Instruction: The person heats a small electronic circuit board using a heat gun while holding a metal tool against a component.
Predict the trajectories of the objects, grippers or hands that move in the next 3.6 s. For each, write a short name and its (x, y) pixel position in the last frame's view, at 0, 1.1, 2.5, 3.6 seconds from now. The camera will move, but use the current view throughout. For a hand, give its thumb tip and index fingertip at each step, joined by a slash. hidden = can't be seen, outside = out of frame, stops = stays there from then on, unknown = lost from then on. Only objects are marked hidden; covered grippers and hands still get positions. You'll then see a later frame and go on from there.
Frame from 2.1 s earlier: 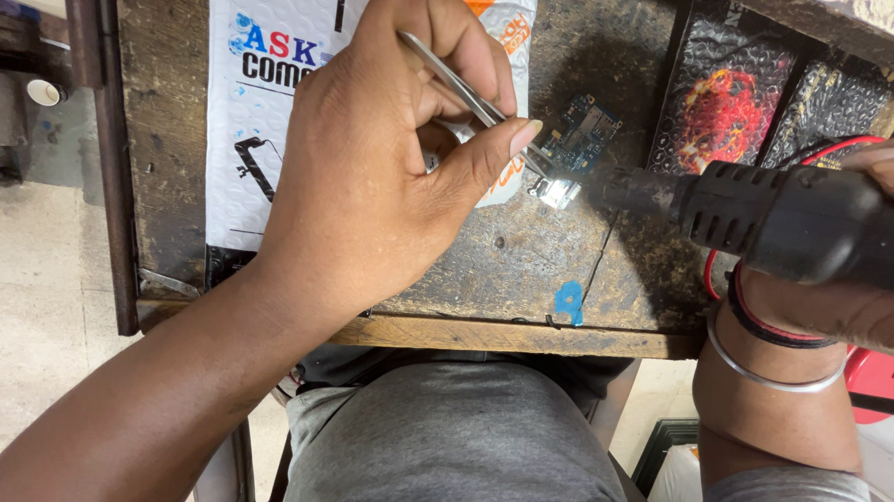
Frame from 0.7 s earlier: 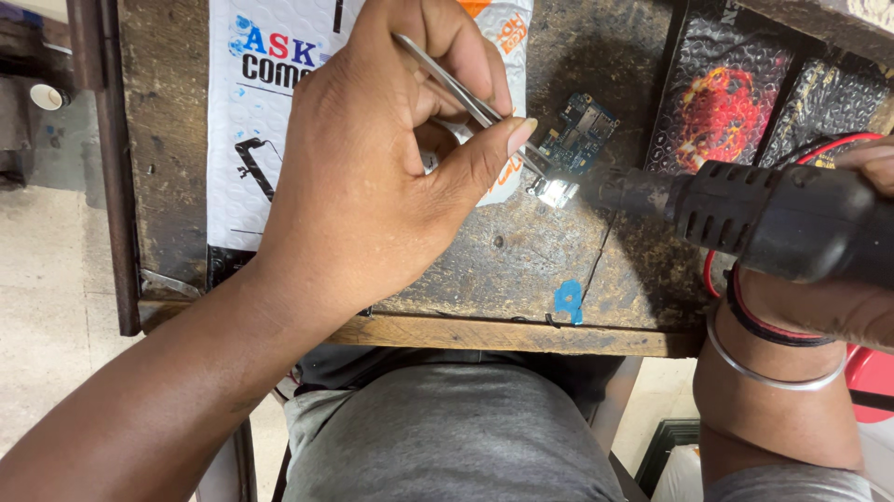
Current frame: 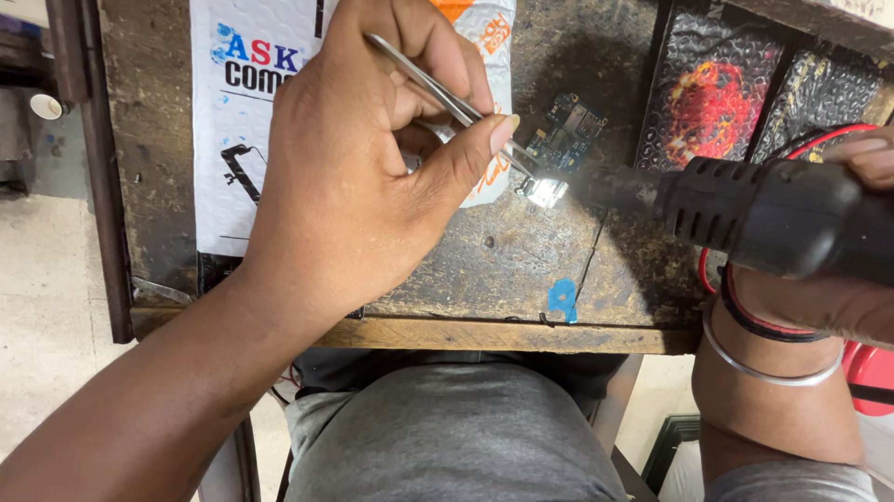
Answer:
right hand: outside/(848, 190) outside/(871, 200) stops

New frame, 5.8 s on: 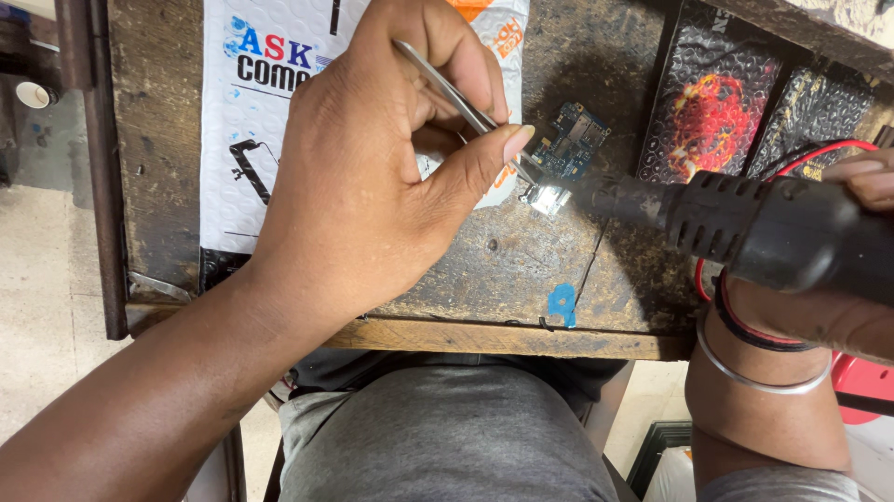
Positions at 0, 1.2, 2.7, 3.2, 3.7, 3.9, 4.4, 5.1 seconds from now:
right hand: outside/(863, 206) outside/(846, 212) outside/(862, 208) outside/(848, 210) outside/(856, 211) outside/(857, 208) outside/(850, 217) outside/(841, 216)

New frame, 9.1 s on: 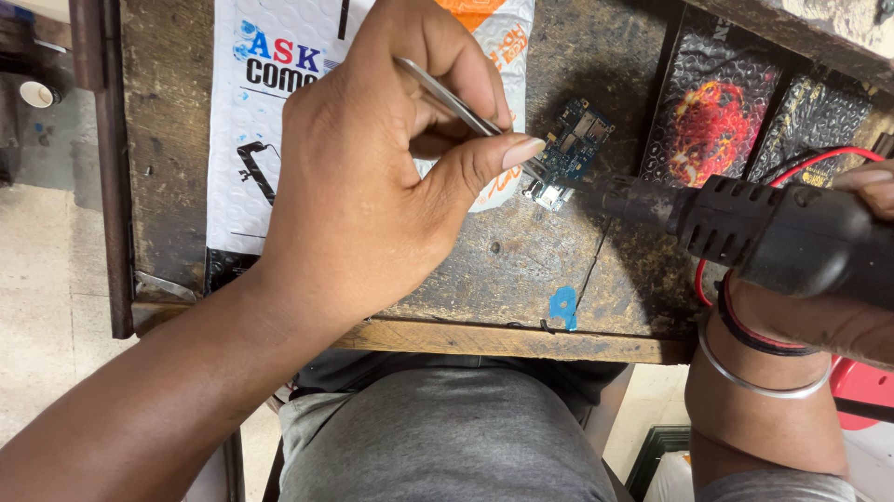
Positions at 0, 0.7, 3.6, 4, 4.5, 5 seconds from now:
black heat gun: (774, 234) (773, 234) (776, 231) (777, 232) (886, 200) outside
metal tweezers: (472, 119) (474, 122) (478, 136) (486, 136) (460, 103) (521, 79)
left hand: (536, 134)/(470, 87) (536, 134)/(473, 86) (543, 152)/(482, 113) (545, 145)/(482, 109) (520, 98)/(440, 69) (576, 80)/(510, 53)
right hand: outside/(856, 205) outside/(862, 212) outside/(844, 202) outside/(849, 202) outside outside

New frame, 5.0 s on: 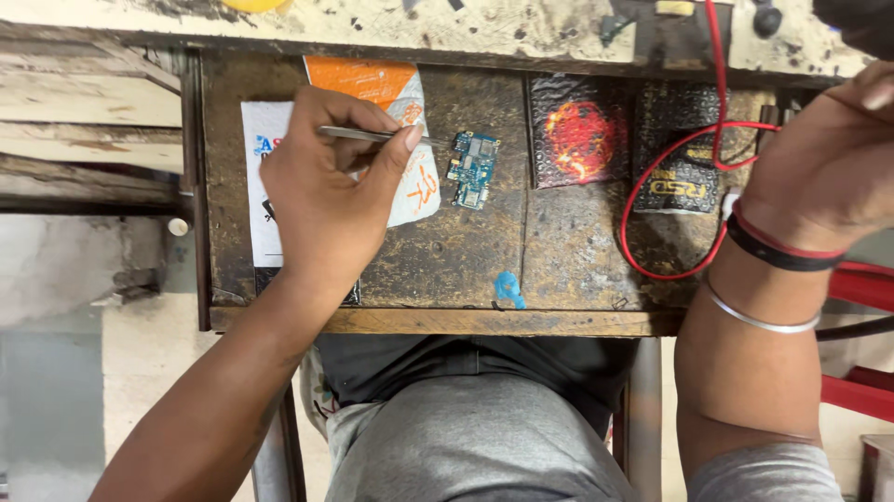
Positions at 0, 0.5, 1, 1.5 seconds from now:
black heat gun: (859, 21) (820, 42) (811, 49) hidden
metal tweezers: (380, 137) (434, 132) (434, 169) (425, 237)
small blue circuit board: (474, 170) (474, 170) (471, 185) (478, 213)
left hand: (412, 130)/(369, 125) (471, 126)/(436, 124) (479, 152)/(452, 155) (462, 235)/(427, 226)
right hand: outside/(884, 116) outside/(852, 125) outside/(839, 117) (889, 141)/(833, 118)

